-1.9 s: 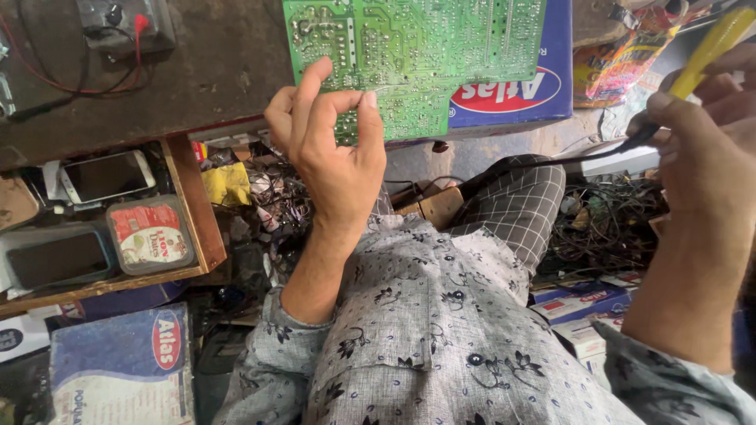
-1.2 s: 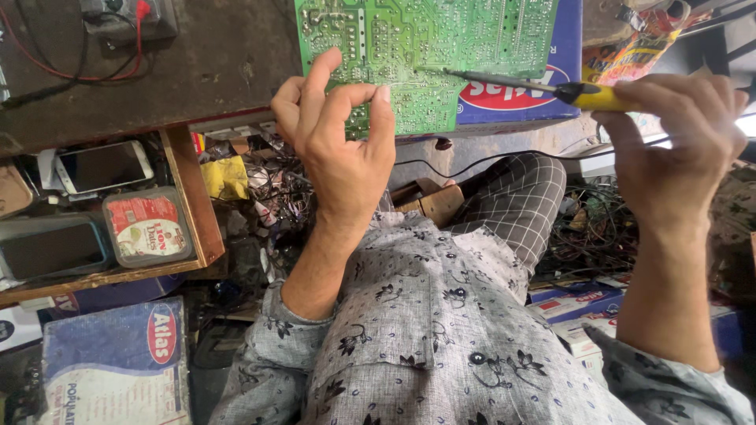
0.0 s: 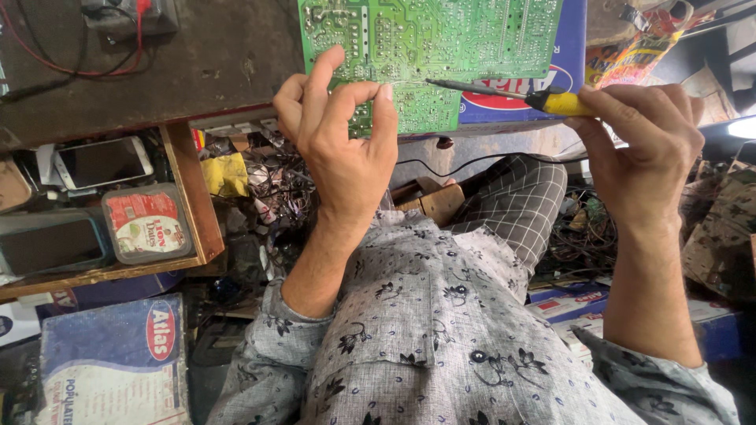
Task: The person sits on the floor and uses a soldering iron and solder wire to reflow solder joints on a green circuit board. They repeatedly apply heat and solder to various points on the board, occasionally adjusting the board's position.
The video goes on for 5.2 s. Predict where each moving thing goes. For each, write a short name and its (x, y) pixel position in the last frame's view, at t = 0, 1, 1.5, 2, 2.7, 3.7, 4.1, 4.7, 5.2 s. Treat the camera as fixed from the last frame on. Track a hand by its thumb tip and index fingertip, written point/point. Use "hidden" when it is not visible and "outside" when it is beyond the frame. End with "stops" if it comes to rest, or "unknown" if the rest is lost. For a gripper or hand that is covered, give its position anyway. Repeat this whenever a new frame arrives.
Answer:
yellow-handled soldering iron: (545, 102) (583, 117) (544, 119) (535, 117) (550, 114) (503, 198) (498, 189) (499, 182) (567, 166)
thin solder wire: (403, 80) (388, 80) (398, 82) (399, 84) (392, 83) (395, 91) (402, 89) (402, 87) (392, 100)
left hand: (387, 94)/(376, 98) (374, 94)/(360, 97) (383, 93)/(371, 98) (384, 94)/(372, 99) (376, 94)/(366, 96) (378, 101)/(365, 92) (384, 101)/(374, 103) (384, 97)/(373, 100) (377, 109)/(365, 113)
right hand: (576, 126)/(583, 97) (608, 150)/(626, 123) (567, 141)/(582, 125) (557, 137)/(571, 121) (569, 131)/(585, 117) (514, 228)/(532, 206) (509, 218)/(527, 198) (507, 212)/(526, 190) (568, 202)/(588, 191)

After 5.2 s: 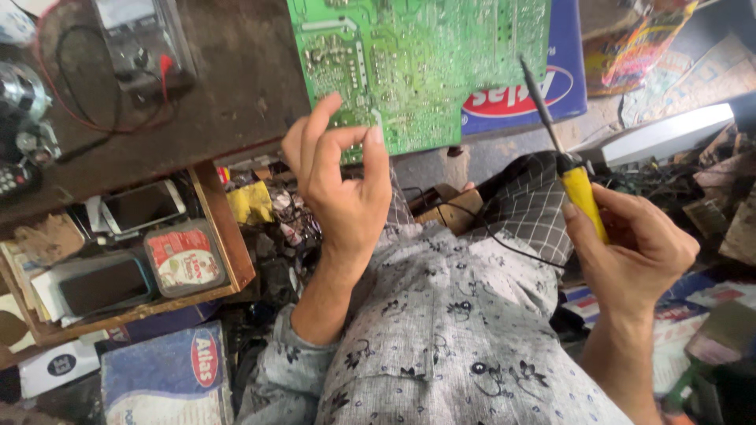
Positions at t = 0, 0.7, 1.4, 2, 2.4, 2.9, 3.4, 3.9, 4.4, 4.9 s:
yellow-handled soldering iron: (571, 169) (594, 143) (568, 90) (543, 156) (579, 182) (595, 172) (605, 160) (613, 159) (611, 167) (608, 176)
green circuit board: (416, 64) (390, 54) (409, 61) (426, 70) (422, 73) (429, 78) (446, 46) (440, 54) (420, 74) (412, 88)
thin solder wire: (389, 124) (326, 145) (348, 154) (348, 132) (351, 127) (327, 127) (329, 112) (325, 108) (365, 131) (361, 142)
left hand: (375, 134)/(364, 139) (311, 154)/(306, 155) (336, 162)/(329, 162) (336, 141)/(327, 145) (338, 138)/(329, 143) (313, 143)/(306, 143) (315, 133)/(315, 129) (307, 131)/(307, 128) (355, 141)/(347, 146) (348, 152)/(339, 158)
right hand: (576, 204)/(595, 192) (569, 180)/(585, 158) (547, 134)/(563, 102) (530, 189)/(544, 159) (576, 206)/(599, 178) (590, 194)/(614, 179) (600, 184)/(623, 169) (607, 186)/(632, 170) (604, 191)/(631, 174) (602, 202)/(627, 188)

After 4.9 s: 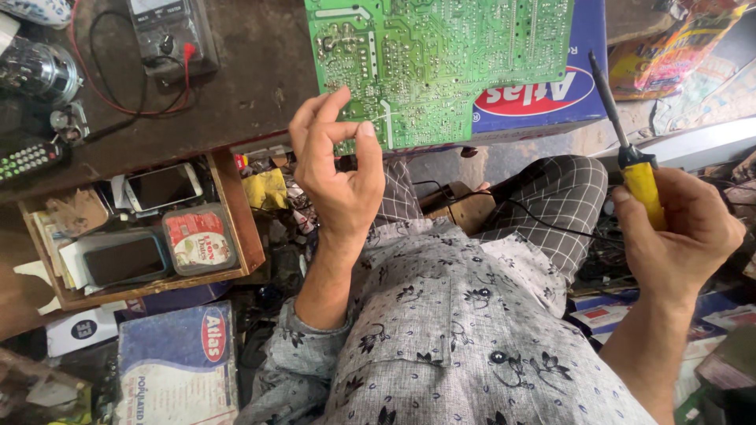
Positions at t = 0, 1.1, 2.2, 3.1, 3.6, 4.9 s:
yellow-handled soldering iron: (635, 165) (512, 231) (503, 208) (489, 208) stops
green circuit board: (435, 61) (426, 75) stops
thin solder wire: (380, 118) (377, 122) (393, 129) (396, 125) (392, 127) (390, 123)
left hand: (367, 127)/(358, 133) (365, 126)/(353, 133) (381, 139)/(372, 139) (388, 132)/(373, 134) (382, 134)/(372, 136) (379, 129)/(368, 133)
right hand: (626, 191)/(654, 178) (521, 259)/(537, 230) (509, 238)/(524, 209) (496, 237)/(512, 209) (486, 243)/(498, 216) (489, 240)/(502, 217)

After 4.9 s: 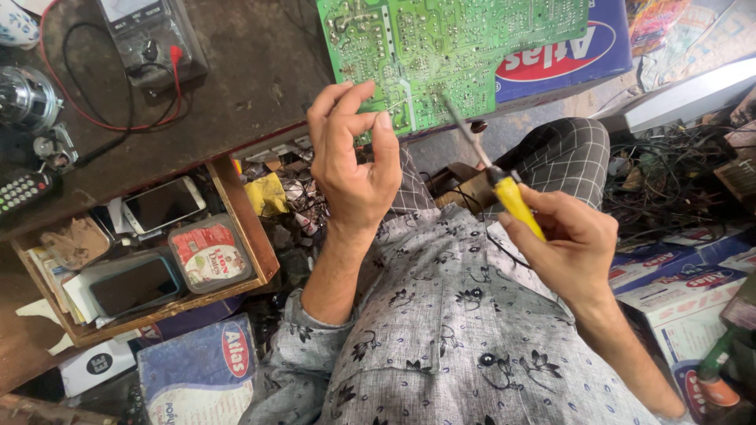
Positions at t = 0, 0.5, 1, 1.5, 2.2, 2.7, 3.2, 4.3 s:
yellow-handled soldering iron: (502, 183) (497, 183) (497, 182) (505, 180) (570, 148) (552, 156) (547, 156) (556, 150)
thin solder wire: (395, 107) (394, 107) (394, 106) (392, 104) (400, 94) (409, 100) (407, 93) (404, 93)
left hand: (384, 114)/(373, 120) (384, 116)/(373, 122) (384, 114)/(373, 122) (382, 113)/(374, 117) (387, 104)/(375, 105) (394, 110)/(383, 118) (395, 104)/(382, 112) (391, 105)/(380, 113)
right hand: (507, 215)/(519, 189) (505, 216)/(516, 189) (508, 216)/(520, 187) (518, 210)/(531, 184) (586, 176)/(602, 145) (569, 182)/(582, 147) (567, 182)/(577, 148) (570, 176)/(586, 144)

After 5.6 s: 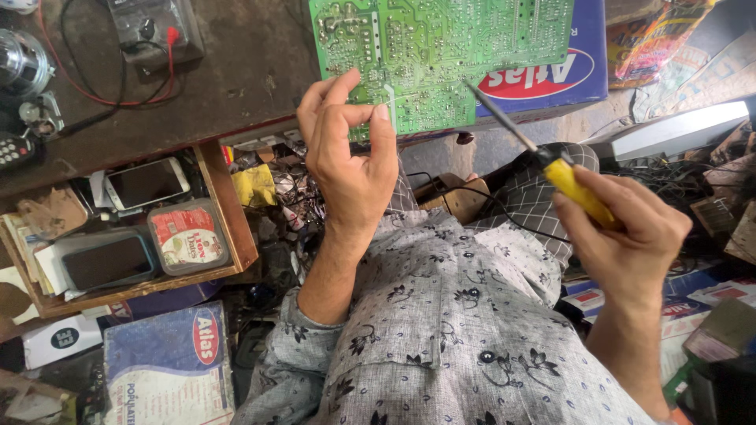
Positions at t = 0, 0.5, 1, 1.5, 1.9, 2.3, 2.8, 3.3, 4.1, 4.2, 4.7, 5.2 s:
yellow-handled soldering iron: (552, 166) (543, 170) (518, 166) (518, 166) (572, 163) (522, 184) (514, 177) stops
right hand: (561, 191)/(579, 162) (556, 193)/(573, 169) (532, 191)/(546, 162) (531, 192)/(546, 163) (574, 192)/(599, 172) (536, 214)/(551, 183) (527, 205)/(540, 175) (528, 206)/(544, 177) (524, 208)/(538, 177) stops

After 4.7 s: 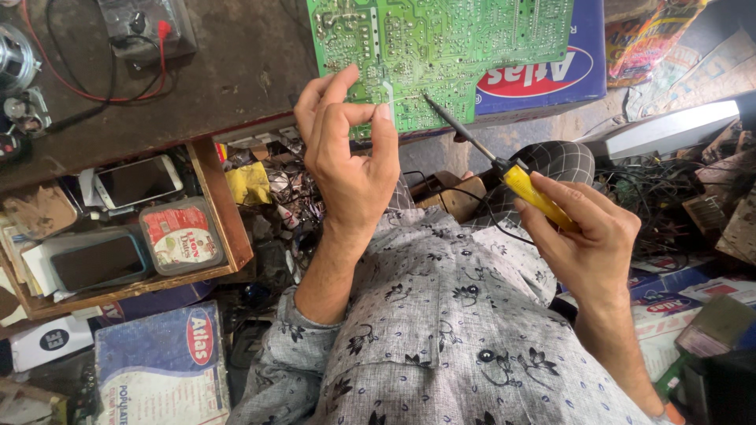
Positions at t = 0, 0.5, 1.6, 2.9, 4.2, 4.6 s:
yellow-handled soldering iron: (510, 174) (510, 173) (639, 126) (521, 181) (539, 168) (518, 178)
right hand: (521, 203)/(537, 173) (523, 202)/(537, 171) (638, 181)/(666, 151) (534, 212)/(548, 183) (548, 201)/(568, 174) (531, 211)/(545, 179)

